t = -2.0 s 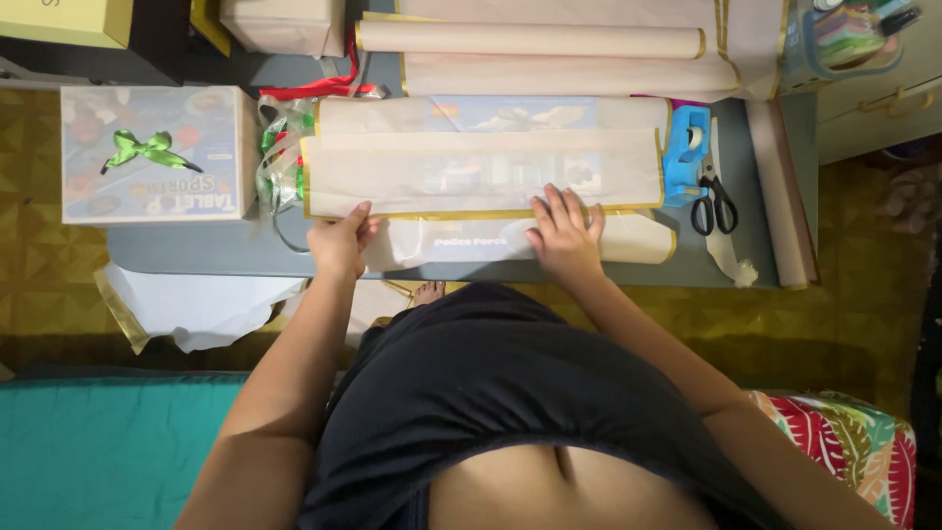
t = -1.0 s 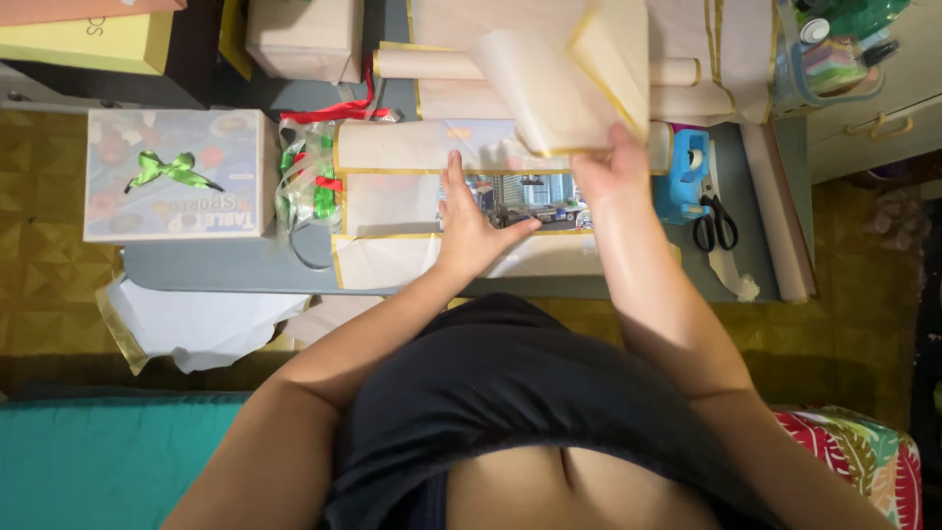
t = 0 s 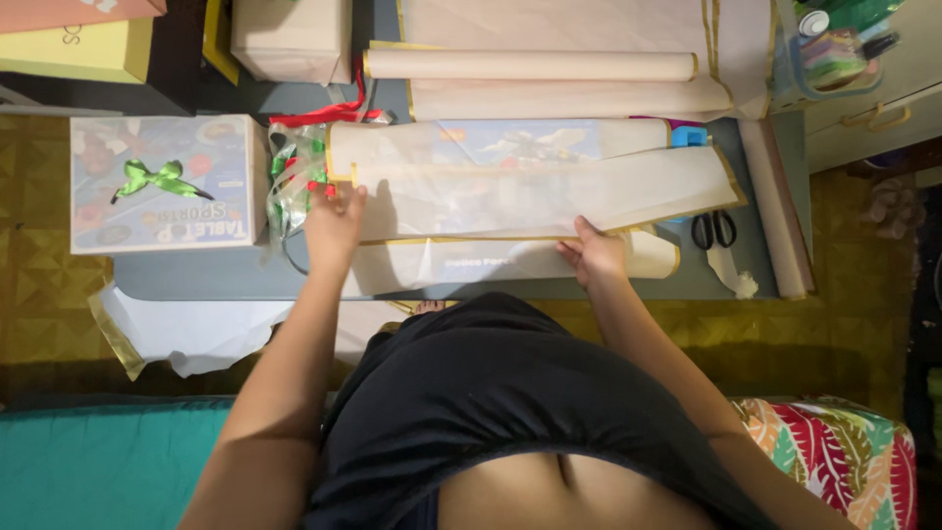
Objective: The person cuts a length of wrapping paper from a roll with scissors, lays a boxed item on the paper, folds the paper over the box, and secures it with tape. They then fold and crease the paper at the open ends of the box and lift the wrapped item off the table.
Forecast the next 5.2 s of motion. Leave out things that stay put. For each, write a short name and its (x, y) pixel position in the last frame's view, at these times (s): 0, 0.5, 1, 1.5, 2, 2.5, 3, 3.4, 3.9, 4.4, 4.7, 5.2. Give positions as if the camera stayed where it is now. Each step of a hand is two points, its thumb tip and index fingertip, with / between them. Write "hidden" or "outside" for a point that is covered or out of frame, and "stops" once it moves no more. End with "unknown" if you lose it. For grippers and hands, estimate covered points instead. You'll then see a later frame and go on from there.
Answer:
gold-edged wrapping paper strip: (542, 197) (534, 191) (537, 197) (538, 201) (533, 201) (527, 199) (540, 160) (511, 215) (506, 218) (506, 216) (507, 217) (538, 202)
left hand: (371, 184)/(336, 181) (367, 180)/(346, 165) (435, 239)/(442, 232) (380, 199)/(374, 208) (375, 211)/(359, 216) (361, 221)/(346, 217) (358, 181)/(344, 170) (354, 231)/(336, 224) (355, 232)/(340, 225) (348, 227)/(331, 207) (331, 220)/(342, 203) (348, 203)/(345, 199)
right hand: (578, 210)/(574, 211) (586, 197)/(581, 199) (580, 212)/(580, 209) (579, 215)/(581, 218) (581, 215)/(581, 219) (584, 219)/(583, 232) (605, 189)/(599, 195) (574, 232)/(572, 234) (573, 245)/(575, 272) (533, 269)/(535, 252) (554, 259)/(550, 251) (616, 182)/(603, 178)

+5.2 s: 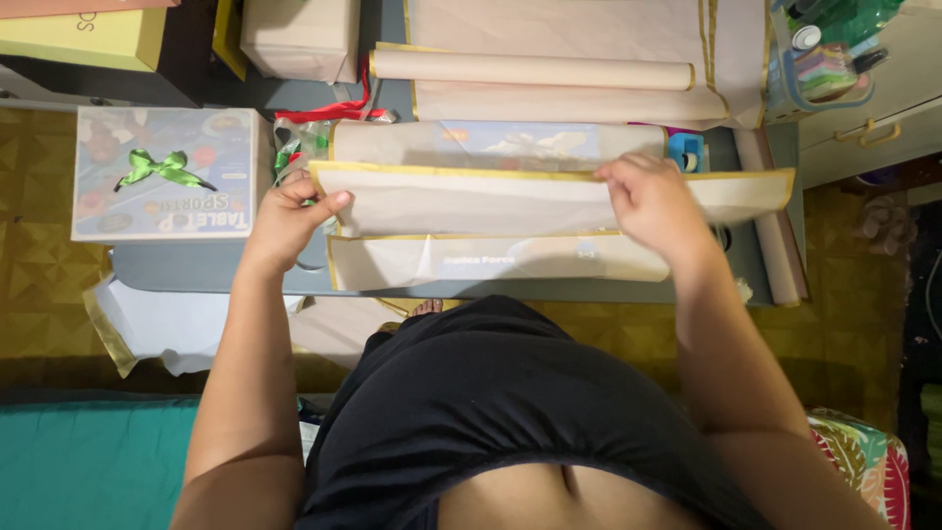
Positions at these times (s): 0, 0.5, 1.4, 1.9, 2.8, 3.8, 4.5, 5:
gold-edged wrapping paper strip: (537, 202) (521, 212) (510, 189) (514, 195) (513, 204) (511, 214) stops
left hand: (349, 198)/(347, 195) (377, 199)/(348, 166) (353, 186)/(335, 162) (357, 195)/(342, 176) (358, 186)/(331, 154) (499, 240)/(497, 202) (497, 245)/(487, 200) (495, 249)/(480, 195)
right hand: (614, 184)/(601, 180) (530, 200)/(529, 177) (537, 213)/(529, 186) unknown

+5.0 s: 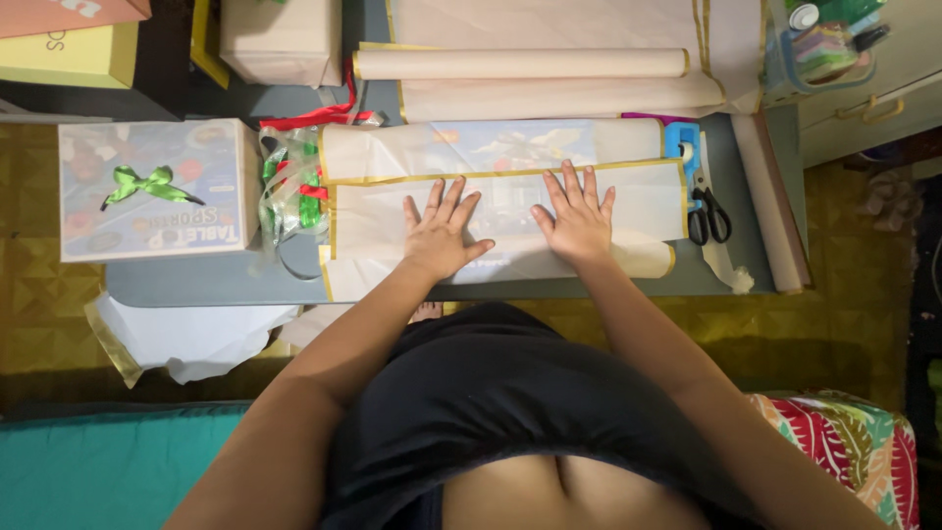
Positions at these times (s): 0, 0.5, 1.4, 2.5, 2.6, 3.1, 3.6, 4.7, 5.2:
left hand: (492, 248)/(474, 193) (491, 250)/(469, 187) (487, 248)/(468, 186) (488, 248)/(463, 193) (489, 248)/(464, 191) (490, 247)/(464, 190) (488, 243)/(464, 186) (425, 185)/(414, 155) (403, 172)/(363, 150)
right hand: (532, 209)/(547, 172) (532, 209)/(550, 172) (507, 238)/(518, 198) (509, 242)/(519, 203) (508, 242)/(519, 202) (509, 237)/(519, 198) (512, 235)/(520, 195) (520, 228)/(519, 195) (520, 228)/(518, 196)

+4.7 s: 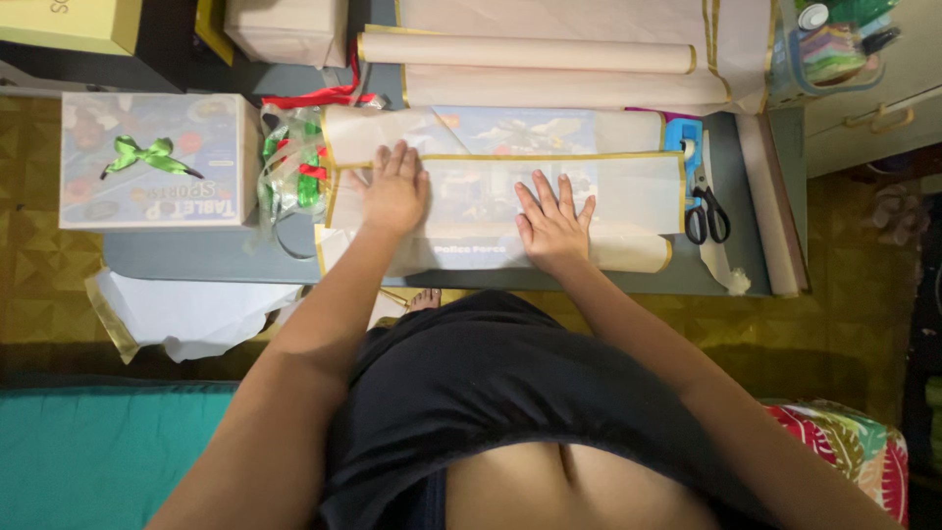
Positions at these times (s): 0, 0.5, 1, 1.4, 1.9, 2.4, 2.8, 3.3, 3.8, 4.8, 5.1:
left hand: (425, 172)/(415, 142) (404, 157)/(365, 134) (438, 172)/(421, 158) (426, 165)/(419, 159) (495, 213)/(489, 174) (497, 218)/(481, 168) (498, 217)/(481, 167) (499, 220)/(483, 170) (497, 220)/(480, 169) (490, 219)/(472, 165) (490, 219)/(472, 165)
right hand: (518, 220)/(519, 187) (518, 220)/(518, 188) (518, 220)/(518, 186) (516, 221)/(517, 188) (516, 223)/(516, 190) (517, 218)/(519, 185) (518, 217)/(519, 183) (512, 213)/(526, 173) (532, 208)/(540, 172) (677, 179)/(670, 180) (681, 181)/(675, 178)

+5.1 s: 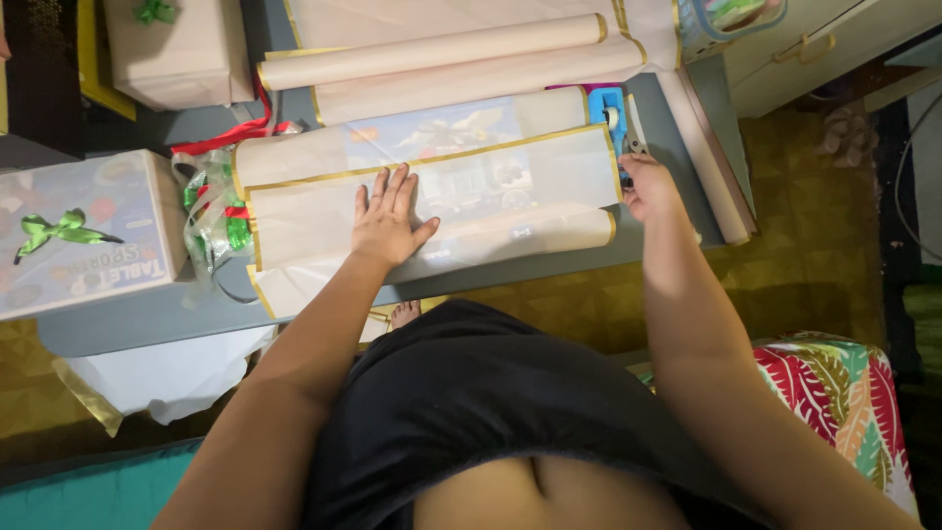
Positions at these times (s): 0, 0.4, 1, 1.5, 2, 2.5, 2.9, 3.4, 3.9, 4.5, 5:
left hand: (439, 222)/(411, 172) (437, 221)/(410, 172) (434, 223)/(407, 174) (436, 222)/(408, 174) (441, 222)/(413, 171) (450, 224)/(431, 175) stops
right hand: (621, 147)/(616, 146) (634, 150)/(626, 148) (644, 155)/(636, 154) (640, 161)/(632, 164) (649, 179)/(648, 179) (440, 147)/(435, 122) (428, 152)/(426, 131) (429, 155)/(425, 133) (427, 154)/(442, 123) (423, 146)/(452, 128) (442, 102)/(454, 102)

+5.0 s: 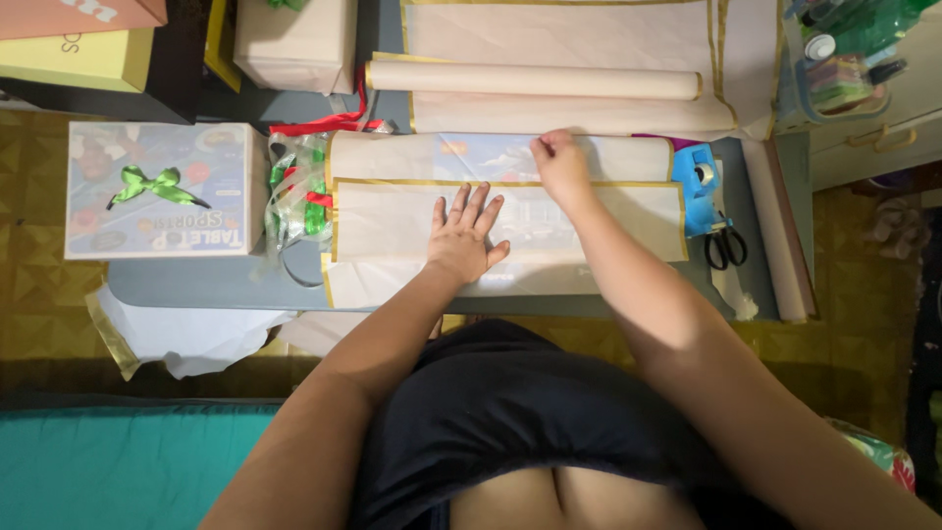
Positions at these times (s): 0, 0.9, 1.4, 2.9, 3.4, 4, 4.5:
gold-edged wrapping paper strip: (509, 222) (506, 217) (502, 216) (492, 216) stops
left hand: (507, 247)/(498, 198) (415, 226)/(394, 181) (496, 275)/(502, 258) stops
right hand: (525, 128)/(536, 130) (536, 251)/(522, 241) (536, 251)/(520, 239) (692, 203)/(689, 200) (703, 212)/(698, 214) (692, 214)/(684, 220) (681, 222)/(686, 213)

